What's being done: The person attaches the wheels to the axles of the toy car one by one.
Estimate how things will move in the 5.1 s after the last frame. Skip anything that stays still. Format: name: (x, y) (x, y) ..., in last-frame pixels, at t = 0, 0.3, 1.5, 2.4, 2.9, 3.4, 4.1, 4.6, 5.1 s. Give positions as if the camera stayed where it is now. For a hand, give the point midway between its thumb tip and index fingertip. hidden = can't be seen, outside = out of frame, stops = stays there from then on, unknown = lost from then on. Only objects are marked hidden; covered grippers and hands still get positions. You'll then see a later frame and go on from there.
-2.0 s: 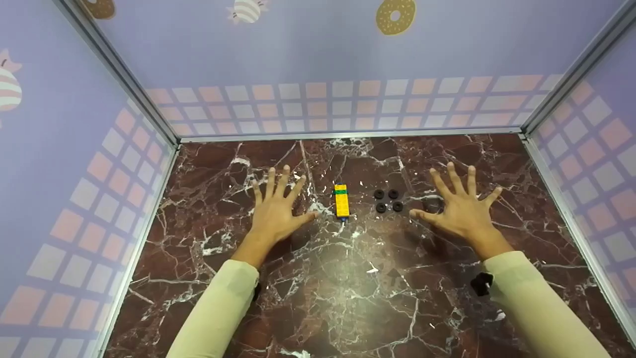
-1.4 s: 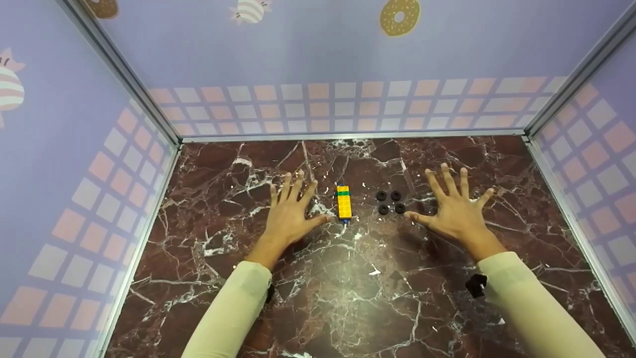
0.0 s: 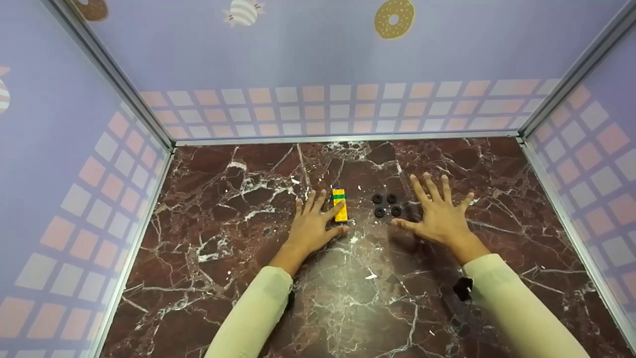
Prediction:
left hand: (342, 210) (345, 206) (347, 206) (344, 203) (345, 204) (339, 193) (340, 195) stops

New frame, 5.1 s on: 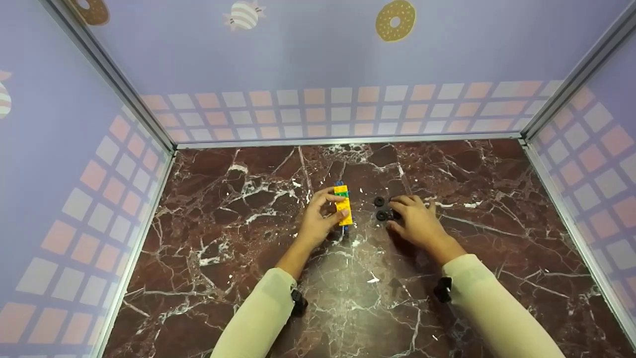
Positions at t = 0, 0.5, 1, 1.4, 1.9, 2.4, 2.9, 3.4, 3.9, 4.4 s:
small black toy wheel: (382, 216) (382, 216) (380, 214) (381, 214) (382, 210) (376, 201) (367, 196) stops
right hand: (384, 209) (378, 211) (376, 214) (377, 214) (378, 209) (370, 197) (362, 192) stops

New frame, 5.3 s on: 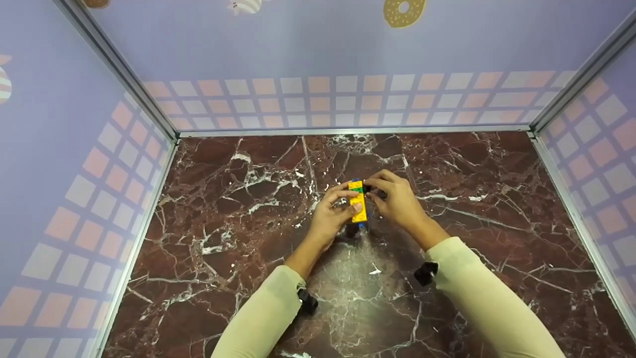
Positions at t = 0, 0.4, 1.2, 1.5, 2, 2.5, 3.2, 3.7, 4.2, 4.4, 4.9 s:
right hand: (362, 184) (362, 184) (362, 185) (363, 186) (363, 185) (377, 189) (395, 203) (397, 207) (399, 207) (397, 206) (387, 202)

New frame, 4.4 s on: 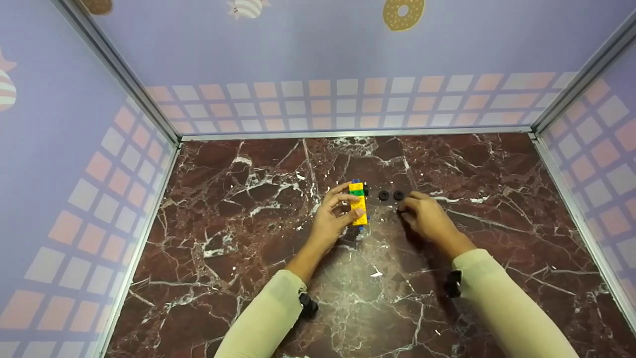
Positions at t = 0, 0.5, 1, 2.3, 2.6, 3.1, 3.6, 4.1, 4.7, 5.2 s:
small black toy wheel: (401, 209) (393, 208) (386, 206) (376, 211) (373, 213) stops
right hand: (398, 208) (388, 204) (380, 202) (370, 209) stops

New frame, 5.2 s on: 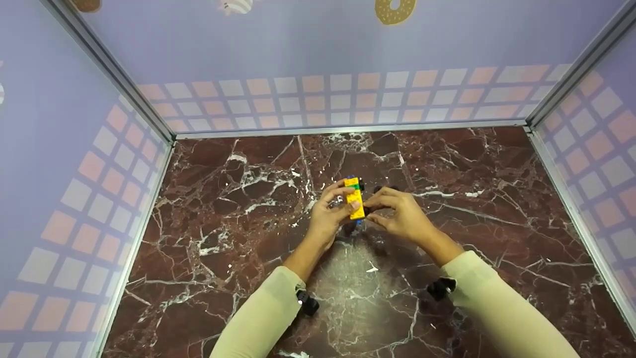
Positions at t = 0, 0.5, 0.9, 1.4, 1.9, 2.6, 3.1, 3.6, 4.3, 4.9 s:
small black toy wheel: (362, 185) (361, 184) (360, 185) (365, 188) hidden hidden hidden hidden (376, 203) (375, 211)
small black toy wheel: (367, 211) (365, 209) (364, 211) (368, 216) (373, 220) (372, 219) (371, 219) (367, 221) (353, 217) (348, 211)
left hand: (352, 194) (352, 192) (344, 186) (347, 188) (351, 188) (350, 188) (348, 187) (347, 189) (338, 186) (333, 182)
right hand: (362, 207) (362, 207) (365, 198) (362, 181) (356, 178) (354, 178) (354, 180) (356, 179) (365, 184) (366, 191)

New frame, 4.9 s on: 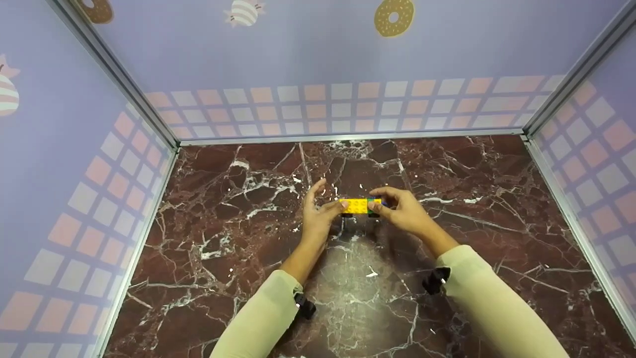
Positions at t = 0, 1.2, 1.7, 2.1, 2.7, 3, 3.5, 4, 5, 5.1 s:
small black toy wheel: (375, 216) (357, 228) (354, 231) (354, 228) hidden hidden hidden (348, 224) stops
small black toy wheel: (348, 216) hidden (345, 203) (343, 200) (348, 196) hidden hidden hidden hidden hidden
left hand: (333, 187) (337, 184) (342, 184) (348, 188) (355, 195) (357, 200) (355, 201) (349, 200) stops
right hand: (366, 197) (361, 215) (358, 219) (358, 218) (360, 211) (362, 209) (363, 210) (378, 200) (391, 200) (390, 199)

